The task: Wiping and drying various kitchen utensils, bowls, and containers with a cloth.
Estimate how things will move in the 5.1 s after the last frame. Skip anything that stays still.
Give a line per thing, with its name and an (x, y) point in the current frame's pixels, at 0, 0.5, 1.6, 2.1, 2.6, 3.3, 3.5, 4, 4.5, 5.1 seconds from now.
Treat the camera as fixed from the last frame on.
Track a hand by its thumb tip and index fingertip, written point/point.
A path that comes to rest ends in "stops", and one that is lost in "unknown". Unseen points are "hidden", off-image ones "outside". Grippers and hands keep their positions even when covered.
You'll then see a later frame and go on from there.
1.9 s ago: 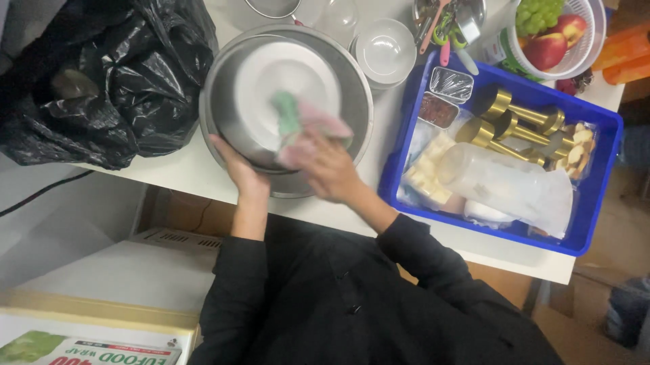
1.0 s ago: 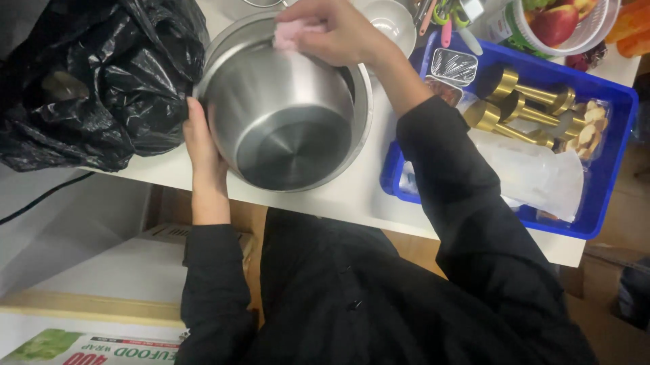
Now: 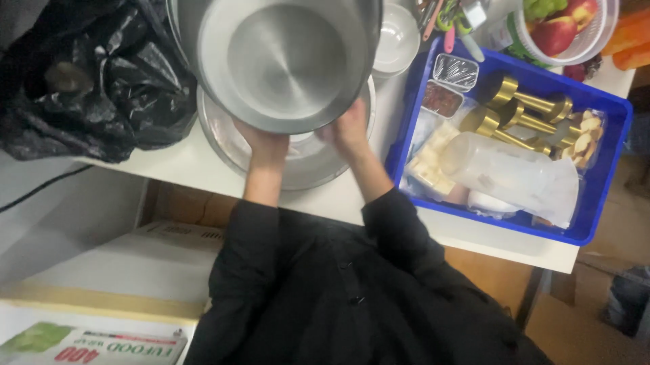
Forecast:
pink and green cloth: (327, 132) (360, 104) (328, 56) (328, 72) (352, 71) (386, 123) (456, 99) (494, 72) (505, 37) outside
medium steel mixing bowl: (276, 51) (256, 71) (312, 96) (327, 109) (323, 138) (330, 106) (304, 33) outside outside outside
small steel pot of utensils: (451, 12) (451, 12) (451, 12) (451, 12) (451, 12) (451, 12) (451, 12) (451, 12) outside outside
left hand: (218, 92)/(233, 62) (236, 97)/(257, 83) (262, 114)/(254, 120) (280, 125)/(268, 108) (294, 113)/(284, 93) (301, 134)/(311, 116) (263, 48)/(261, 55) outside outside outside
right hand: (328, 98)/(327, 81) (346, 96)/(346, 75) (321, 89)/(330, 70) (318, 103)/(317, 89) (352, 107)/(334, 88) (409, 89)/(388, 91) (507, 62)/(493, 68) (492, 48)/(493, 46) (499, 7)/(491, 6) outside

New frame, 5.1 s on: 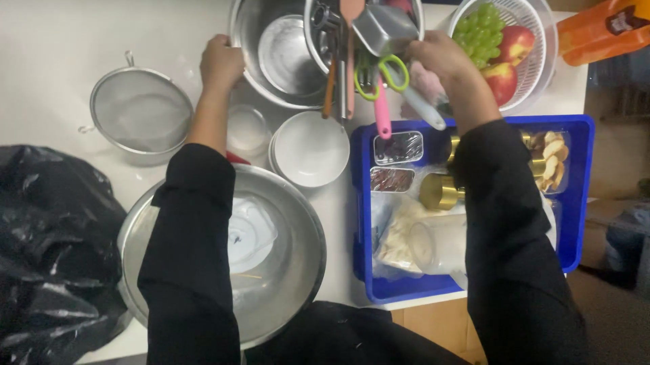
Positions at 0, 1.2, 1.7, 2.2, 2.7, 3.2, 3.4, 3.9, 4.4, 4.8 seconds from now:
pink and green cloth: (425, 87) (327, 224) (210, 247) (221, 298) (234, 285) (261, 267) (313, 221) (398, 53) (364, 143) (336, 219)
medium steel mixing bowl: (295, 49) (324, 73) stops
small steel pot of utensils: (364, 25) (319, 71) stops
clear rectangular plastic lid: (252, 231) (231, 214) (247, 238) (227, 222) (244, 226) (220, 203) (263, 146) hidden hidden hidden
white plate: (240, 238) (240, 238) (240, 238) (240, 238) (240, 238) (240, 238) (240, 238) (240, 238) (246, 237) (266, 251)
left hand: (233, 50)/(228, 43) (215, 295)/(211, 274) (206, 335)/(210, 296) (185, 306)/(183, 299) (193, 304)/(205, 297) (199, 279)/(203, 272) (223, 258)/(225, 239) (240, 258)/(194, 232) (235, 247)/(200, 221) (247, 261)/(220, 243)
right hand: (410, 50)/(401, 48) (342, 211)/(329, 181) (225, 272)/(210, 250) (220, 275)/(217, 278) (239, 266)/(229, 265) (247, 259)/(252, 268) (290, 218)/(295, 203) (392, 41)/(404, 21) unknown

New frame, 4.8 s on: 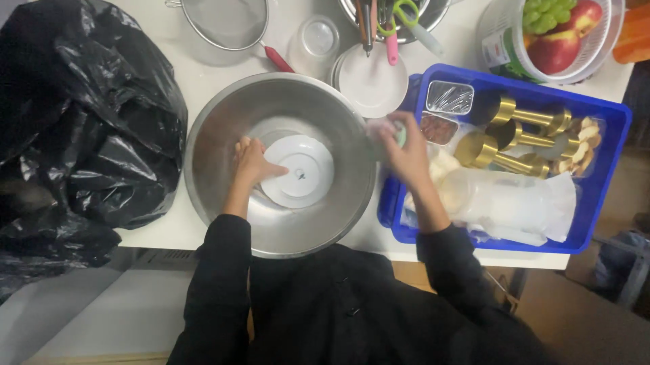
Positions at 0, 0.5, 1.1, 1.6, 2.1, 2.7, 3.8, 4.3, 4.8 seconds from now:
pink and green cloth: (388, 134) (313, 184) (288, 203) (314, 169) (299, 235) (287, 187) outside hidden hidden
white plate: (299, 173) (292, 173) (255, 172) (276, 180) (279, 191) (304, 196) outside hidden hidden
left hand: (284, 172)/(262, 151) (278, 187)/(277, 181) (208, 212)/(229, 199) (215, 210)/(236, 193) (216, 199)/(249, 181) (252, 206)/(268, 207) (267, 173)/(269, 165) (260, 173)/(238, 151) (265, 211)/(262, 193)
right hand: (382, 132)/(391, 117) (318, 200)/(321, 178) (286, 226)/(286, 200) (300, 155)/(299, 157) (304, 245)/(290, 239) (267, 209)/(276, 168) outside unknown

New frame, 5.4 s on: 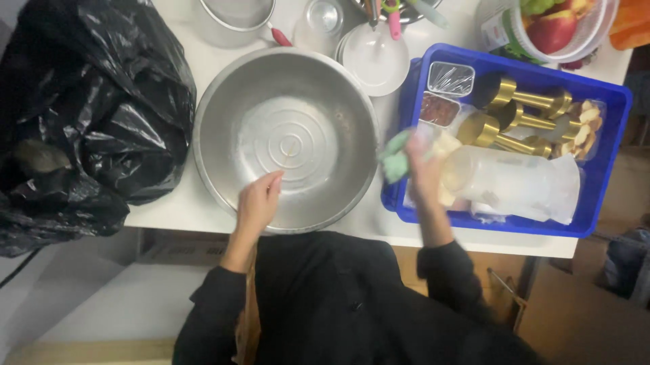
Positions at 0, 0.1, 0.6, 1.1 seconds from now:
pink and green cloth: (401, 154) (353, 174) (409, 175) (354, 229)
left hand: (281, 181)/(283, 177) (295, 188)/(300, 182) (305, 149)/(307, 151) outside
right hand: (408, 140)/(402, 134) (375, 160)/(359, 154) (415, 166)/(410, 162) (359, 216)/(361, 217)

